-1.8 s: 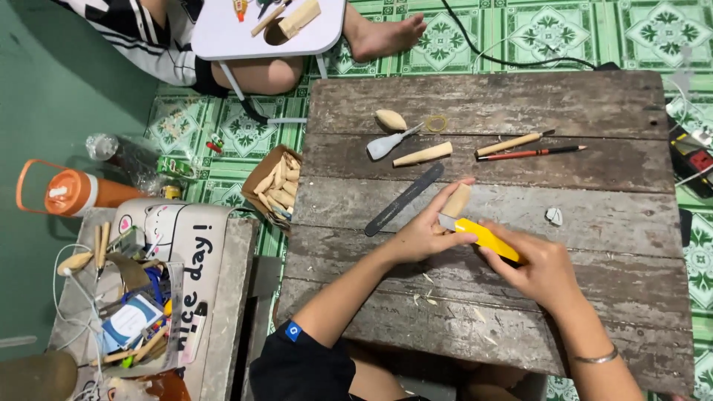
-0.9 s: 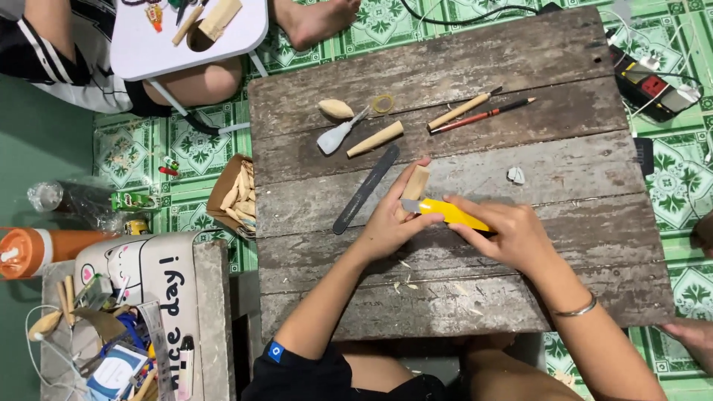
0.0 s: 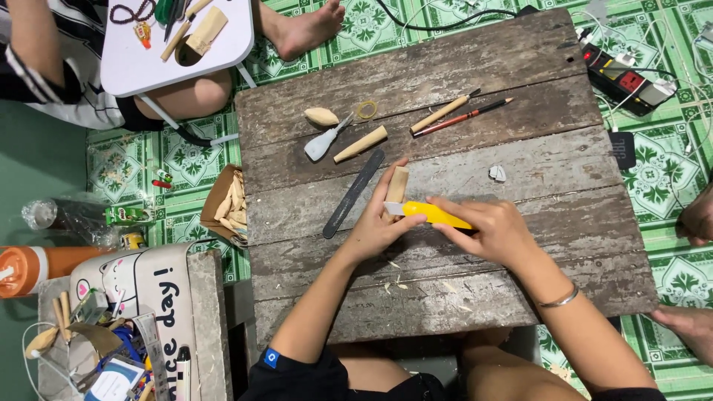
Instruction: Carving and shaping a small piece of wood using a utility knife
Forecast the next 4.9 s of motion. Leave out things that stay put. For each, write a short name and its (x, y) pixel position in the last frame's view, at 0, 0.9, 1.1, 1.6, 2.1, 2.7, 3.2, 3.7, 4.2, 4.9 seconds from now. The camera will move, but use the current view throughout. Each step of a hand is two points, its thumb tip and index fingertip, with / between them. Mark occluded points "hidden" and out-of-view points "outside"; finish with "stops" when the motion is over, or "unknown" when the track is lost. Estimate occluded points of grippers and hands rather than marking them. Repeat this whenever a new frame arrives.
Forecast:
yellow utility knife: (432, 214) (432, 208) (432, 202) stops
left hand: (426, 214)/(404, 150) (424, 213)/(407, 163) (423, 205)/(406, 162) (427, 196)/(408, 178) (430, 199)/(415, 187) (428, 202)/(417, 175) (429, 202)/(419, 159) (432, 205)/(418, 159) (435, 206)/(421, 163) (436, 208)/(422, 165)
right hand: (437, 225)/(432, 203) (439, 221)/(433, 198) (439, 214)/(436, 192) (445, 208)/(440, 182) (445, 208)/(439, 183) (441, 209)/(438, 187) stops

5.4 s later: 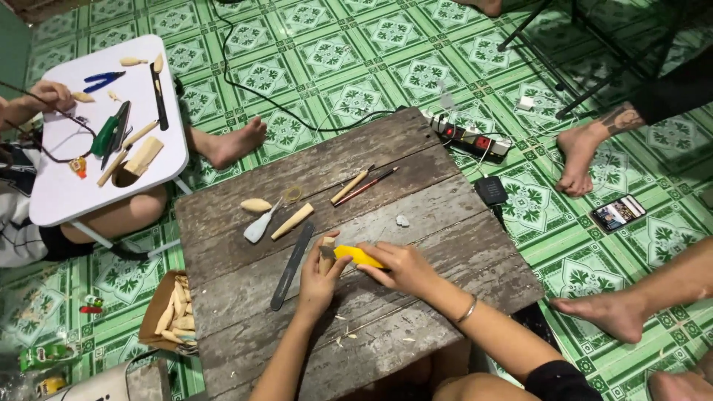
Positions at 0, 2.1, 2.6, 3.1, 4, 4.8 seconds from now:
left hand: (351, 257)/(336, 231) (337, 259)/(336, 258) (331, 254)/(332, 250) (338, 252)/(338, 248) (351, 261)/(343, 245) (358, 260)/(345, 254)
right hand: (363, 264)/(358, 246) (459, 376)/(446, 392) unknown

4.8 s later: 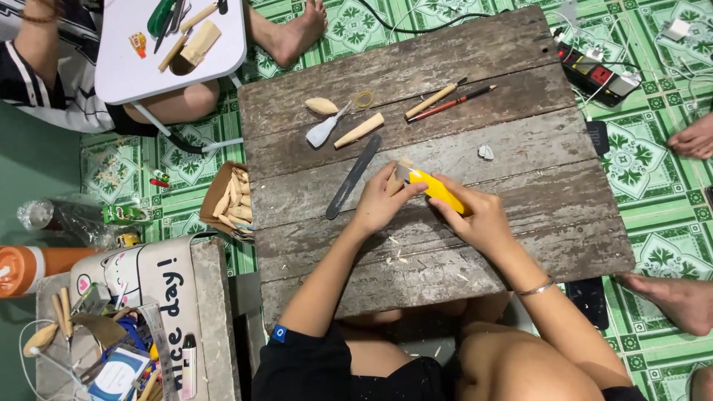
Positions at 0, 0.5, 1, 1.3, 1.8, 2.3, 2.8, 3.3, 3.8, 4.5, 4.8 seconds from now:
left hand: (425, 184)/(410, 175) (428, 191)/(412, 172) (426, 181)/(412, 171) (426, 188)/(413, 169) (429, 189)/(419, 169) (426, 192)/(412, 166) (423, 192)/(409, 173) (423, 195)/(406, 173) (422, 191)/(406, 163) (429, 197)/(418, 192) (430, 197)/(418, 187)

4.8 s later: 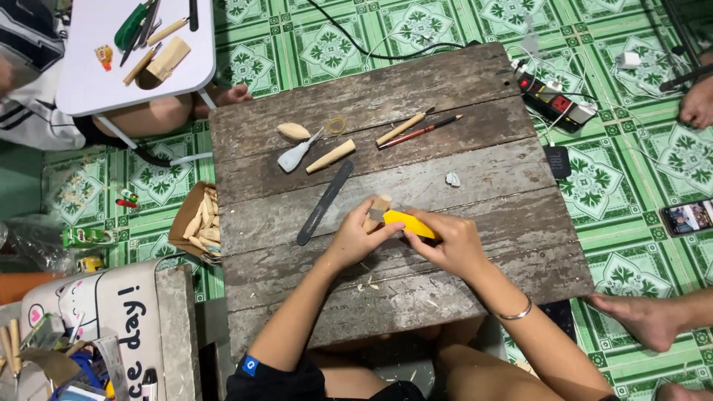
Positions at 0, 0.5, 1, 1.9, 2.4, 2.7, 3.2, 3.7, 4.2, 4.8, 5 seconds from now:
left hand: (400, 225)/(389, 214) (406, 215)/(393, 216) (407, 223)/(386, 225) (406, 231)/(387, 215) (403, 226)/(388, 221) (406, 238)/(390, 224) (406, 234)/(395, 212) (407, 230)/(395, 202) (404, 228)/(388, 203) (400, 236)/(382, 230) (399, 232)/(377, 226)

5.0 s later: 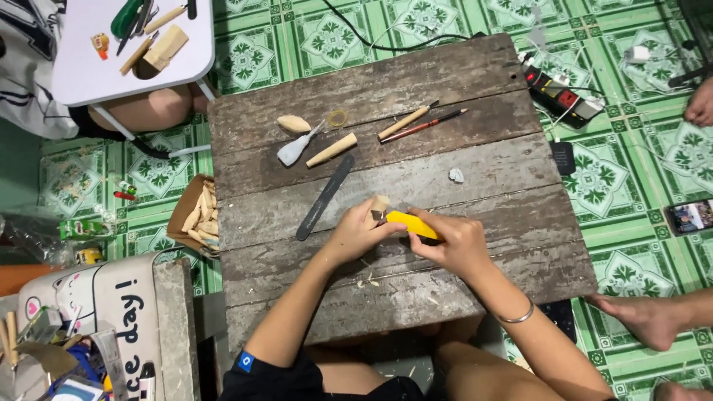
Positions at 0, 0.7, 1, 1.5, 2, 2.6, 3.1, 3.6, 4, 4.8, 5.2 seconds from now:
yellow utility knife: (409, 224) (411, 228) (415, 223) (435, 206) (435, 206) (422, 203) (411, 212) (413, 216) (414, 217) stops
small wooden carving block: (378, 208) (381, 210) (380, 213) (370, 215) (377, 217) (377, 218) (373, 222) (375, 212) stops
left hand: (405, 229)/(382, 223) (412, 232)/(394, 219) (411, 219)/(393, 204) (369, 198)/(382, 187) (378, 204)/(392, 193) (378, 203)/(394, 193) (373, 203)/(393, 189) (400, 215)/(395, 197) (402, 215)/(395, 207) (407, 228)/(394, 212) (402, 219)/(389, 208)
right hand: (412, 236)/(414, 213) (413, 242)/(416, 221) (416, 236)/(422, 215) (434, 222)/(447, 204) (430, 220)/(442, 199) (426, 221)/(434, 198) (418, 227)/(422, 209) (417, 228)/(421, 210) (417, 229)/(421, 208) (413, 236)/(414, 217) (414, 234)/(416, 214)

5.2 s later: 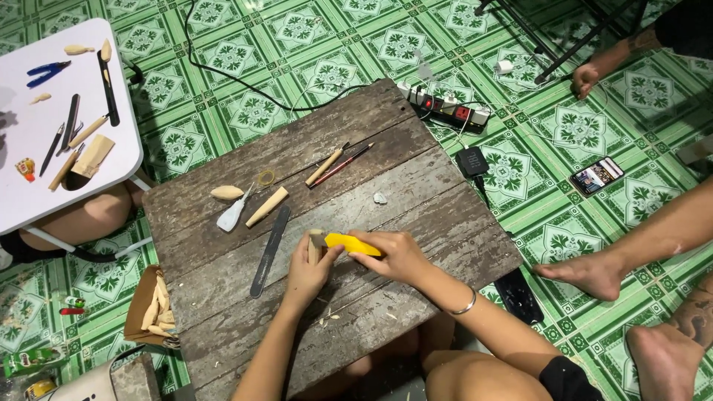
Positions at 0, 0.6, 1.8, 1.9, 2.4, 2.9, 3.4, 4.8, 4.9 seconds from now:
yellow utility knife: (349, 244) (362, 226) (349, 242) (351, 244) (349, 245) (350, 246) (351, 242) (352, 250) (352, 249)
left hand: (341, 245)/(329, 239) (335, 248)/(336, 225) (338, 245)/(331, 227) (340, 245)/(328, 220) (342, 249)/(332, 224) (337, 247)/(336, 247) (331, 244)/(330, 244) (344, 256)/(338, 224) (345, 257)/(340, 224)
right hand: (355, 255)/(352, 236) (366, 237)/(365, 221) (357, 253)/(355, 238) (357, 255)/(355, 239) (355, 256)/(355, 238) (368, 236)/(356, 230) (422, 188)/(372, 194) (354, 258)/(345, 238) (354, 257)/(347, 238)

